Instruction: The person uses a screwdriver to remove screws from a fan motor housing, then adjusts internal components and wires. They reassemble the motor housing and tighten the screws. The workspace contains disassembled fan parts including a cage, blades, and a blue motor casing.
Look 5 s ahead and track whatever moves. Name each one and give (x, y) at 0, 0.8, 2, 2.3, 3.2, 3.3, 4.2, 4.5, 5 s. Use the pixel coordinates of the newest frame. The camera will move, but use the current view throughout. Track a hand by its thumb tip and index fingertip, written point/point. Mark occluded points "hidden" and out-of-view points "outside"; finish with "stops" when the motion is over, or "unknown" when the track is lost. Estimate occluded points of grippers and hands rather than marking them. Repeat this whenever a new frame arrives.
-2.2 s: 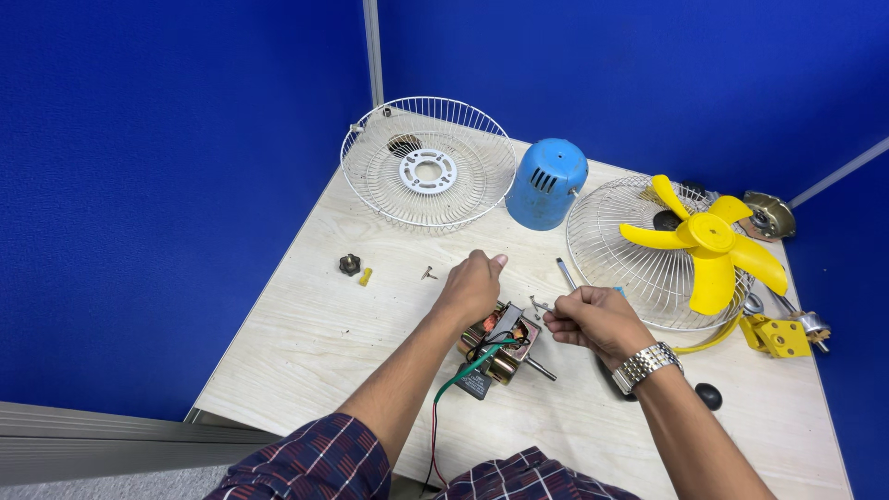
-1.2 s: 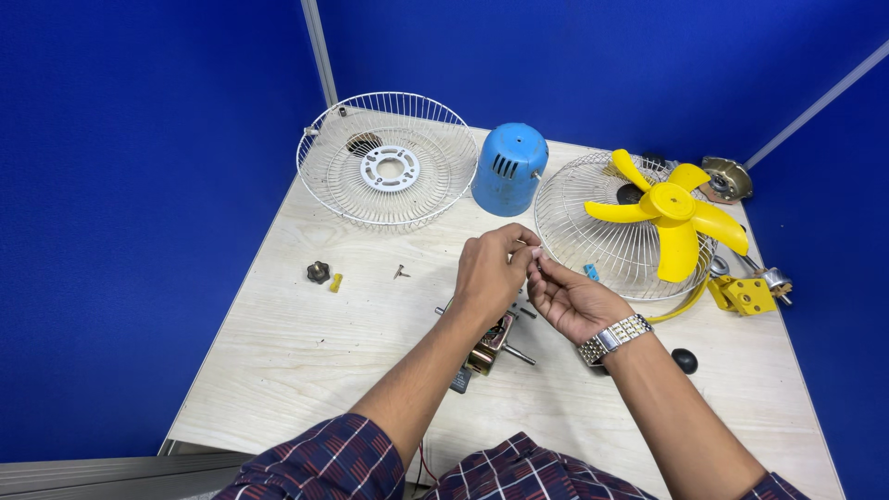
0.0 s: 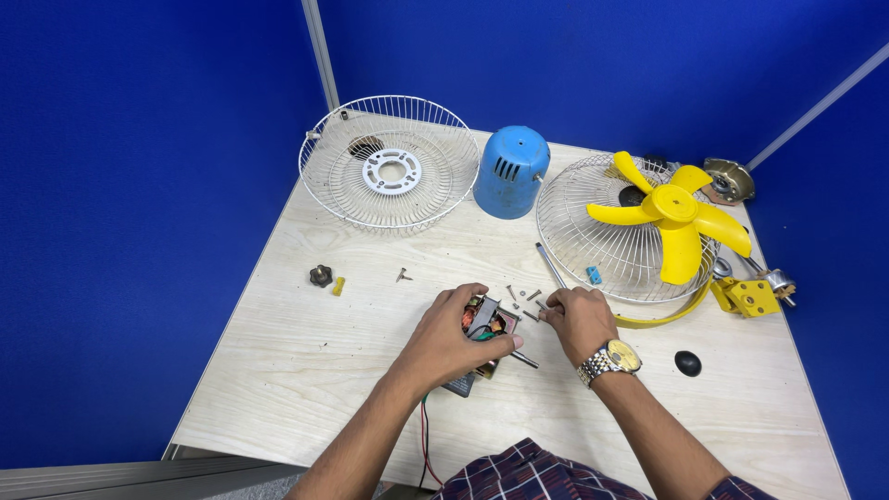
metal fan motor with wires: (485, 331) (467, 319) stops
black-handled screwdriver: (558, 278) (558, 278) (558, 278) (558, 278) (604, 294) (606, 298) (596, 343) stops
left hand: (519, 346)/(476, 293) (442, 269)/(450, 288) (457, 298)/(439, 291) (459, 294)/(461, 283) (472, 286)/(474, 288) stops
right hand: (542, 315)/(552, 308) (493, 313)/(499, 303) (493, 330)/(496, 289) (520, 318)/(524, 290) (609, 330)/(603, 325) (620, 329)/(608, 324) (612, 361)/(601, 366) (602, 373)/(601, 357) (616, 370)/(605, 347)

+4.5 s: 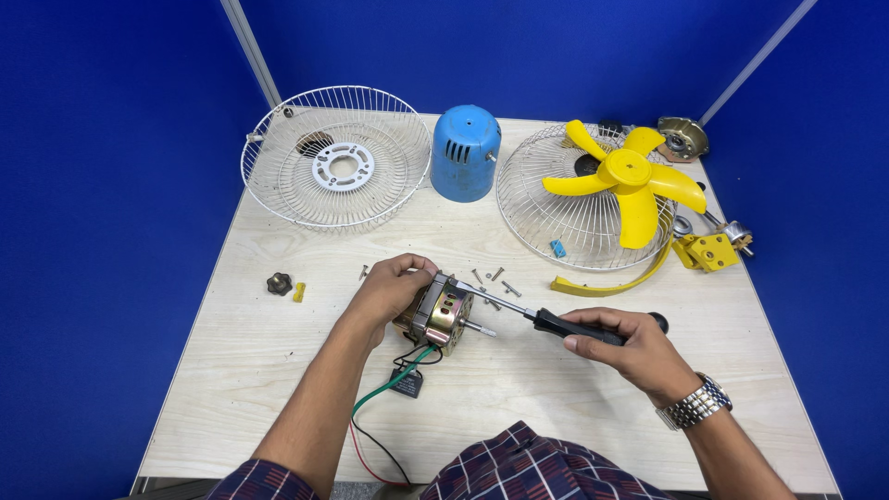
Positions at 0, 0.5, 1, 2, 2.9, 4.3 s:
black-handled screwdriver: (543, 319) (547, 319) (550, 317) (568, 320) (568, 322) (600, 330)
right hand: (567, 345)/(566, 330) (578, 341)/(567, 320) (576, 338)/(565, 319) (591, 315)/(570, 322) (570, 349)/(568, 327) (579, 347)/(559, 324)

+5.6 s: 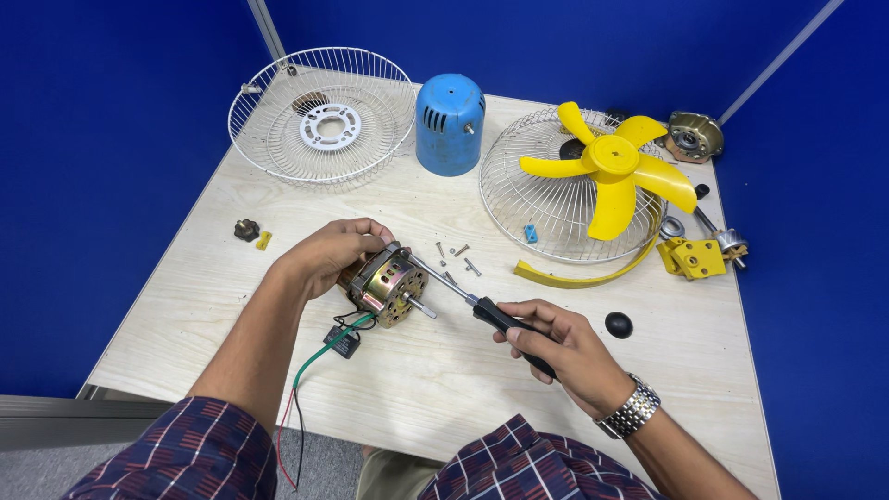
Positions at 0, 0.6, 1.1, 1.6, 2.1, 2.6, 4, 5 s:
black-handled screwdriver: (485, 308) (485, 303) (487, 307) (482, 304) (491, 306) (501, 290) (483, 328) (481, 332)
right hand: (513, 335)/(496, 310) (512, 328)/(496, 305) (506, 335)/(496, 306) (499, 338)/(497, 308) (508, 331)/(506, 291) (516, 309)/(517, 290) (497, 350)/(494, 356) (506, 332)/(480, 352)

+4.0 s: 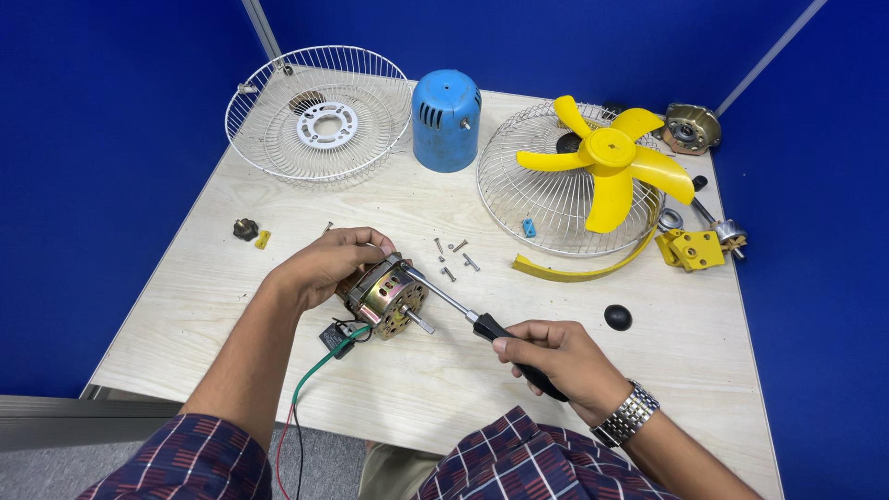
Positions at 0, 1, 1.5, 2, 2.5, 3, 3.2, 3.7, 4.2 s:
metal fan motor with wires: (386, 294) (387, 295) (387, 296) (385, 297) (402, 295) (381, 307) stops
black-handled screwdriver: (485, 325) (483, 329) (484, 327) (493, 324) (526, 292) (501, 290) stops
left hand: (384, 254)/(394, 257) (389, 253)/(395, 256) (388, 254)/(395, 259) (389, 254)/(395, 260) (397, 254)/(403, 255) (386, 269)/(391, 273) (378, 271)/(384, 273) (370, 280)/(383, 265) (369, 283)/(382, 263)
right hand: (498, 347)/(495, 353) (507, 329)/(481, 349) (498, 341)/(489, 353) (504, 349)/(509, 326) (525, 311)/(541, 291) (385, 308)/(410, 275) (373, 309)/(396, 278) (386, 304)/(400, 271) (389, 307)/(404, 276)

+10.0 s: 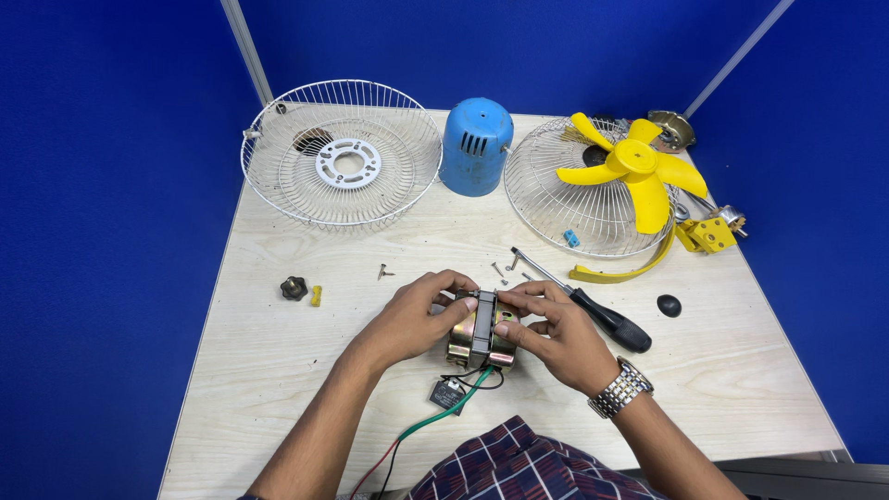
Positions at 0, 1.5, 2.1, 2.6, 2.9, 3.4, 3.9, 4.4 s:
left hand: (475, 303)/(475, 289) (471, 301)/(471, 288) (470, 304)/(468, 282) (475, 308)/(474, 277) (472, 326)/(475, 292) stops

